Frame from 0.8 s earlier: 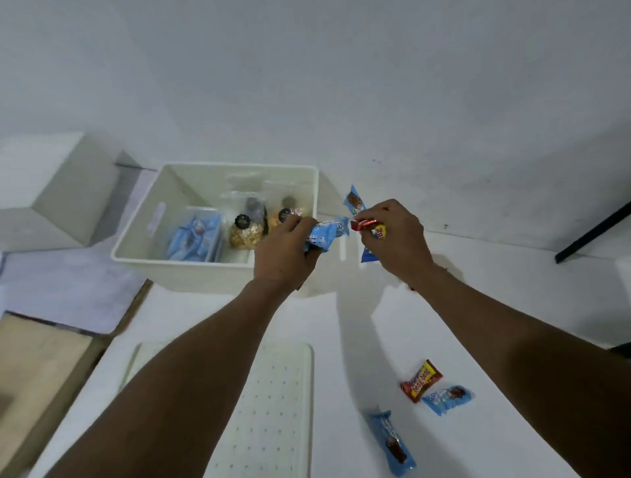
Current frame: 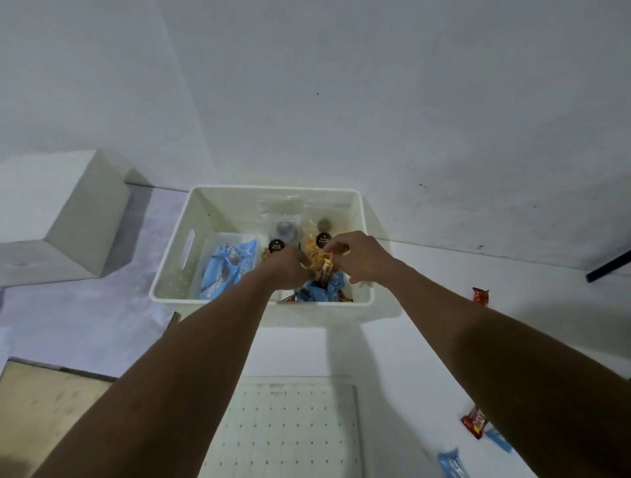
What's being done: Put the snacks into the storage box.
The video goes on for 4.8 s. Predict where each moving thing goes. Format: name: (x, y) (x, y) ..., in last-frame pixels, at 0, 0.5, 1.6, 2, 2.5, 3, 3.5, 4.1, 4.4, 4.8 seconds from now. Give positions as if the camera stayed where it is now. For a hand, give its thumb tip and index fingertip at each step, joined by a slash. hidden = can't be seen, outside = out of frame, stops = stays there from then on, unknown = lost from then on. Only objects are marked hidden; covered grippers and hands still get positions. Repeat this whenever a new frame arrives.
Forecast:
white perforated lid: (266, 439) (266, 439) (266, 439) (266, 439) (266, 439) (266, 439) (266, 439) (266, 439) (266, 439) (270, 468)
long blue snack packet: (453, 465) (453, 465) (428, 360) (432, 349) (426, 364) hidden hidden hidden hidden hidden
small blue snack packet: (498, 438) (498, 438) (471, 333) (476, 333) (472, 339) (379, 257) hidden hidden hidden hidden
red and yellow snack packet: (476, 420) (476, 420) (439, 316) (452, 314) hidden hidden hidden hidden hidden hidden
red snack packet: hidden (437, 294) (437, 294) (453, 293) (435, 337) (346, 242) (294, 276) hidden hidden hidden
red snack packet: (480, 297) (480, 297) (484, 300) (485, 303) (447, 275) (390, 232) (334, 277) hidden hidden hidden
left hand: (315, 277)/(307, 269) (426, 338)/(408, 321) (464, 336)/(445, 300) (471, 328)/(467, 295) (446, 340)/(437, 334) (352, 248)/(345, 245) (292, 256)/(287, 257) (272, 306)/(273, 305) (249, 459)/(249, 455) outside
right hand: (335, 255)/(325, 251) (447, 332)/(443, 322) (469, 330)/(467, 295) (477, 329)/(472, 305) (480, 333)/(472, 324) (379, 243)/(378, 235) (312, 251)/(309, 250) (318, 308)/(309, 309) (334, 452)/(334, 437) outside

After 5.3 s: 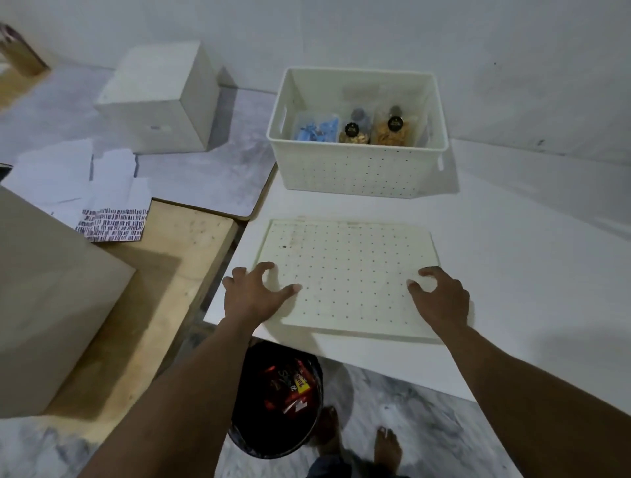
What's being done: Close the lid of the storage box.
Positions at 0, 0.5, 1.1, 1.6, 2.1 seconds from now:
white perforated lid: (347, 276) (368, 165) (367, 131) (363, 120) (356, 122)
left hand: (300, 285)/(272, 265) (310, 177)/(280, 153) (325, 131)/(300, 118) (306, 116)/(292, 108) (297, 118)/(287, 111)
right hand: (410, 280)/(418, 276) (454, 184)/(467, 169) (436, 132)/(445, 125) (427, 113)/(435, 105) (426, 117)/(432, 111)

